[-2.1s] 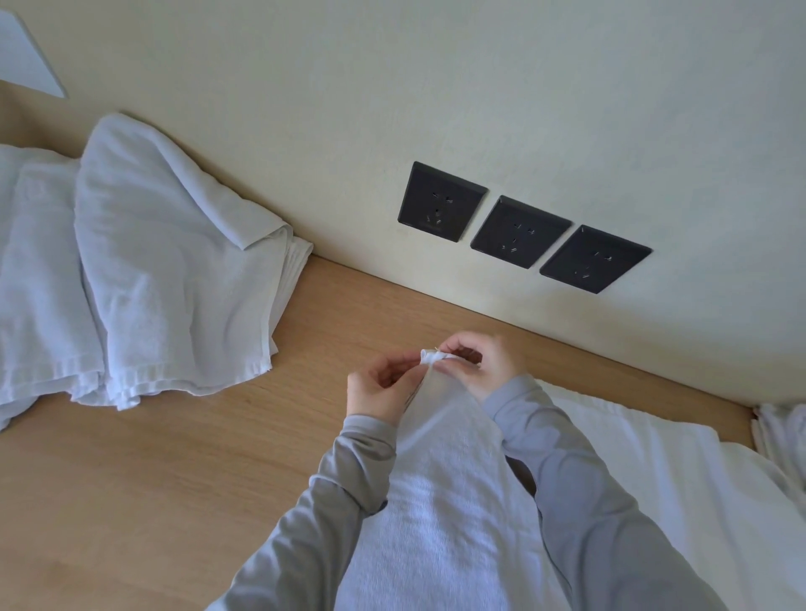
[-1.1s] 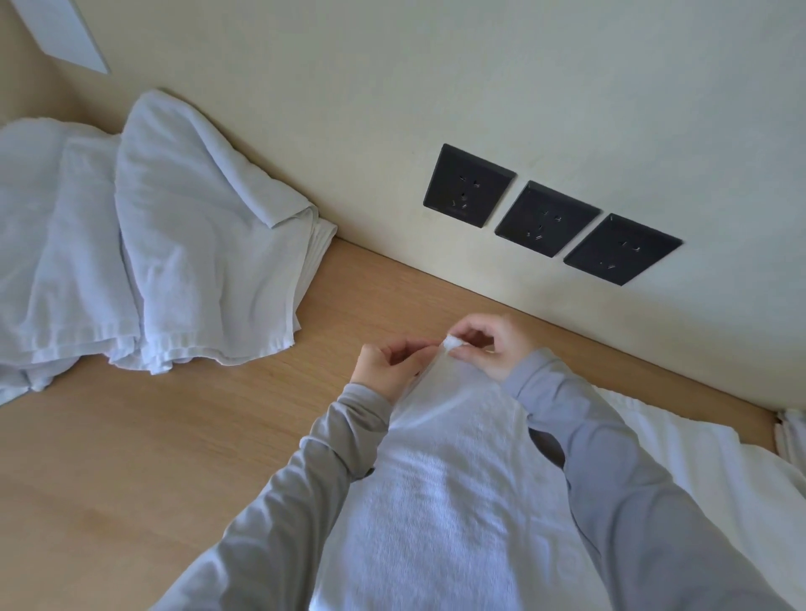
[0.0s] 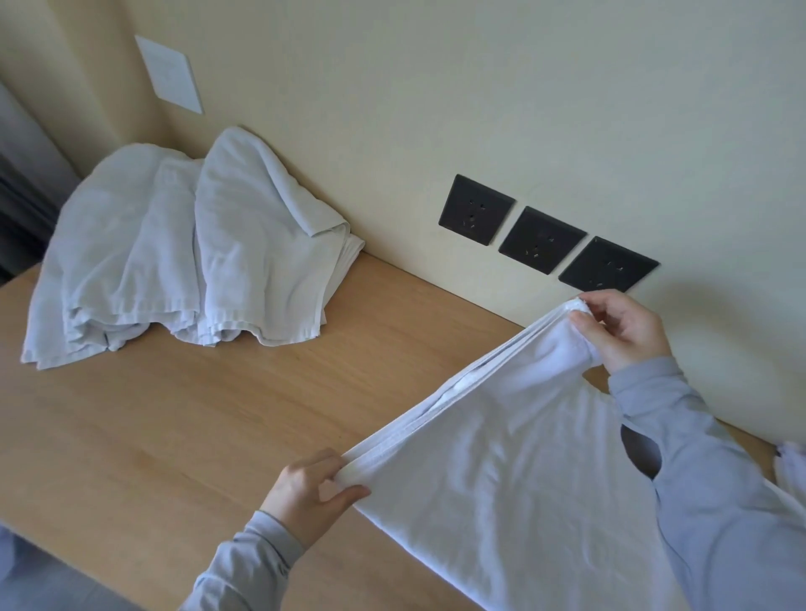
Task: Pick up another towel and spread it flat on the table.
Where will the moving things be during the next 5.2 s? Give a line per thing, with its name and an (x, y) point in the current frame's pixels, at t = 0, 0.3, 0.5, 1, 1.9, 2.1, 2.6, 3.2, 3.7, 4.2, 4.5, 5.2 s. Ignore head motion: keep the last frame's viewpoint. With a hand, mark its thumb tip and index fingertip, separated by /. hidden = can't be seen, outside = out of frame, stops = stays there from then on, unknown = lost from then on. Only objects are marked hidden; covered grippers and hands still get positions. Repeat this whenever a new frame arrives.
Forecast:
white towel with embossed hotel logo: (542, 504) (578, 499) (625, 478) outside hidden hidden hidden hidden hidden hidden (774, 564) (412, 461)
left hand: (367, 485)/(349, 479) (405, 439)/(371, 430) (426, 364)/(414, 353) unknown
right hand: (572, 314)/(573, 305) (664, 297)/(663, 283) (795, 262)/(796, 249) unknown

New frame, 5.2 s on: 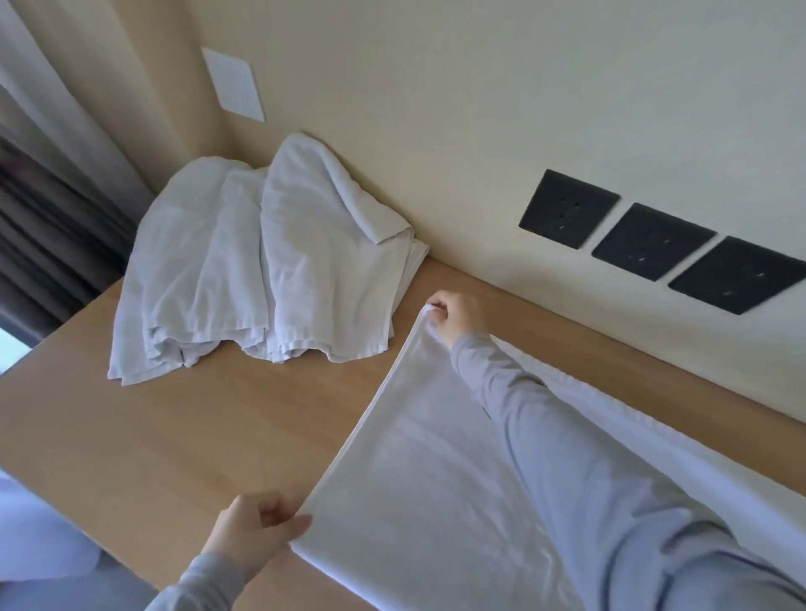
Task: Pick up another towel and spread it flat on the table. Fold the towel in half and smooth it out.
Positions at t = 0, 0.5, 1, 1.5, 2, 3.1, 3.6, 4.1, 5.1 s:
white towel with embossed hotel logo: (497, 498) (551, 470) (582, 490) (581, 514) (599, 551) (622, 564) (631, 553) (634, 543) (702, 587)
left hand: (307, 526)/(288, 537) (396, 482)/(378, 446) (394, 486)/(376, 441) (397, 485)/(373, 434) (453, 509)/(424, 456) (551, 561)/(504, 494) (661, 580)/(612, 511) (675, 586)/(613, 511) outside/(783, 563)
right hand: (442, 313)/(428, 308) (390, 429)/(373, 404) (390, 420)/(394, 378) (565, 399)/(581, 366) (575, 513)/(565, 465) outside outside outside outside

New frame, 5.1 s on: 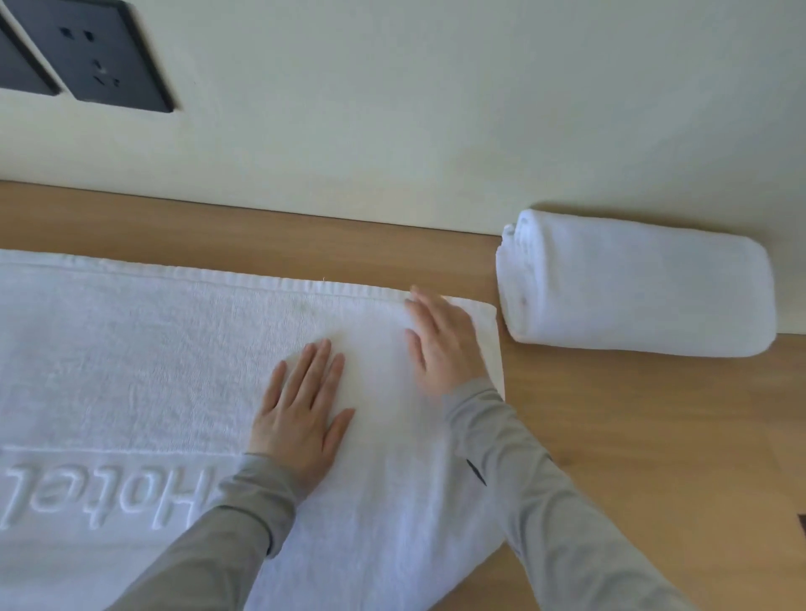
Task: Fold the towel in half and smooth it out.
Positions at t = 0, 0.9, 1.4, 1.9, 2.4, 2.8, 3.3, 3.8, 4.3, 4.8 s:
white towel with embossed hotel logo: (195, 422) (189, 432) (202, 435) (203, 426) (200, 422) (207, 422) (181, 414) (168, 420) (199, 422) (212, 439)
left hand: (349, 399)/(332, 358) (346, 404)/(333, 354) (347, 407)/(336, 353) (347, 406)/(335, 354) (345, 408)/(334, 356) (346, 402)/(335, 356) (347, 401)/(333, 356) (348, 402)/(335, 356) (356, 572)/outside (467, 572)/(482, 589)
right hand: (416, 331)/(411, 309) (461, 522)/(467, 493) (478, 566)/(485, 564) (504, 562)/(528, 549) (477, 538)/(509, 494) (451, 381)/(462, 342) (439, 325)/(448, 289) (468, 321)/(476, 286) (445, 312)/(450, 291) (457, 313)/(455, 281)

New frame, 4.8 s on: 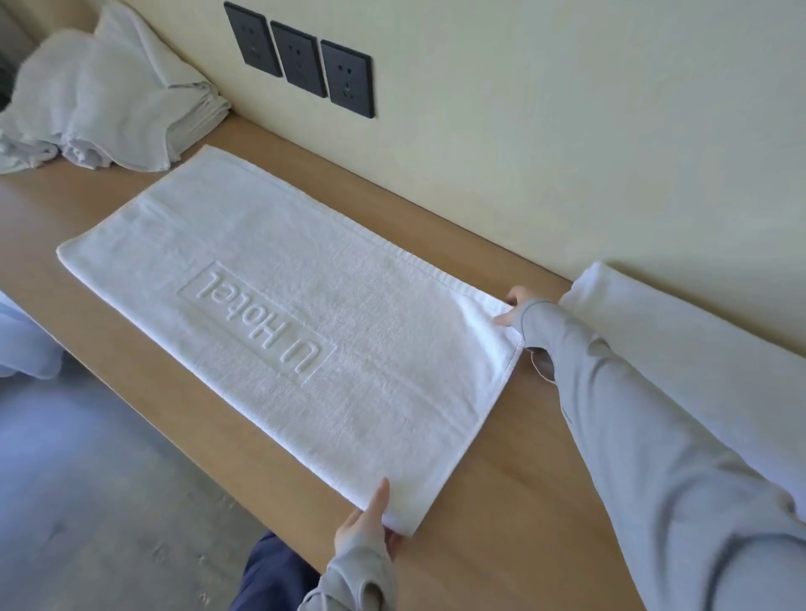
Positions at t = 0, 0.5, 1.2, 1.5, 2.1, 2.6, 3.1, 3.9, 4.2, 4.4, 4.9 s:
white towel with embossed hotel logo: (296, 296) (276, 289) (196, 248) (142, 214) (174, 219) (169, 214) (180, 219) (161, 213) (169, 222) (173, 223) (162, 201)
left hand: (391, 481)/(395, 503) (310, 429)/(303, 421) (93, 286)/(70, 329) (30, 236)/(28, 244) (53, 236)/(60, 242) (41, 225)/(51, 232) (125, 234)/(101, 229) (67, 186)/(89, 223) (77, 208)/(76, 235) (87, 222)/(71, 239) (107, 208)/(116, 202)
right hand: (494, 316)/(510, 296) (472, 244)/(467, 240) (328, 112)/(331, 113) (227, 74)/(235, 83) (208, 132)/(225, 141) (202, 142)/(204, 131) (164, 185)/(160, 177) (152, 177)/(153, 169) (166, 164)/(192, 154) (190, 156)/(200, 143) (115, 197)/(111, 188)

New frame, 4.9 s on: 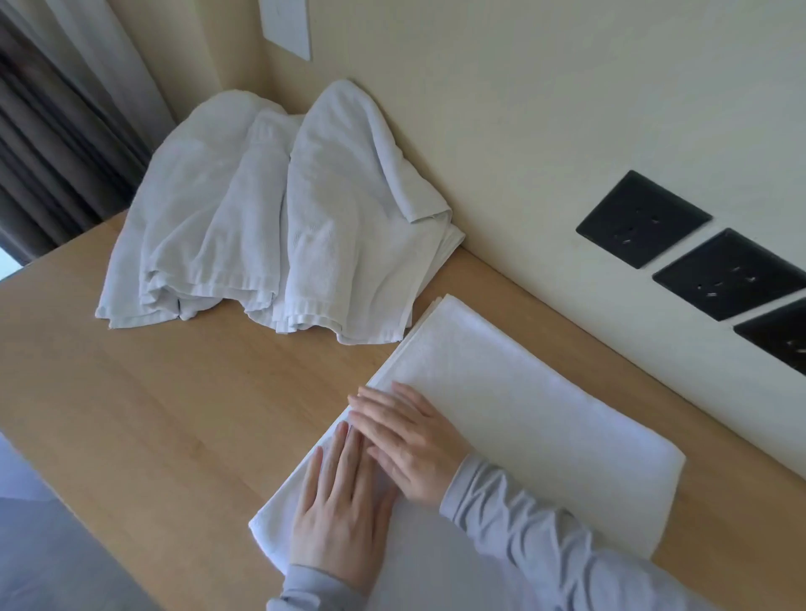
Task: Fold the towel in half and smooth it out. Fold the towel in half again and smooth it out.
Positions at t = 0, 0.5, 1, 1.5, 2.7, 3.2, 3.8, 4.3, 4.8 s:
white towel with embossed hotel logo: (472, 466) (474, 476) (479, 507) (467, 512) (598, 603) (625, 609) (620, 605) (606, 608) outside
left hand: (382, 474)/(363, 431) (387, 484)/(352, 436) (416, 499)/(357, 446) outside/(500, 562) (460, 554)/(432, 563) (589, 530)/(560, 462) outside/(554, 524) outside outside
right hand: (373, 433)/(354, 405) (415, 413)/(415, 360) (600, 433)/(589, 378) (609, 472)/(597, 412) (706, 529)/(742, 549) outside/(735, 603) outside outside outside

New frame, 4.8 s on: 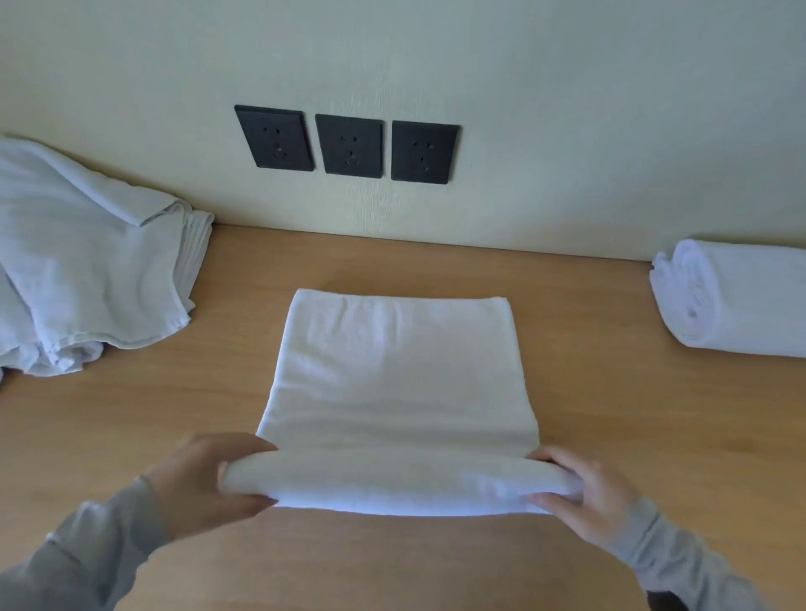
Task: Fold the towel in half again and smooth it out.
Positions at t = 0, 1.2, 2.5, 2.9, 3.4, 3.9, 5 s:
white towel with embossed hotel logo: (401, 416) (396, 345) (394, 355) (396, 357) (396, 359) (395, 357) hidden
left hand: (264, 505)/(288, 456) (371, 289)/(356, 263) (295, 309)/(281, 306) (296, 313)/(274, 306) (344, 364)/(329, 327) (321, 360)/(299, 315) unknown
right hand: (528, 497)/(521, 473) (487, 272)/(500, 269) (497, 325)/(521, 327) (507, 327)/(529, 320) (446, 363)/(461, 330) (483, 362)/(495, 329) unknown

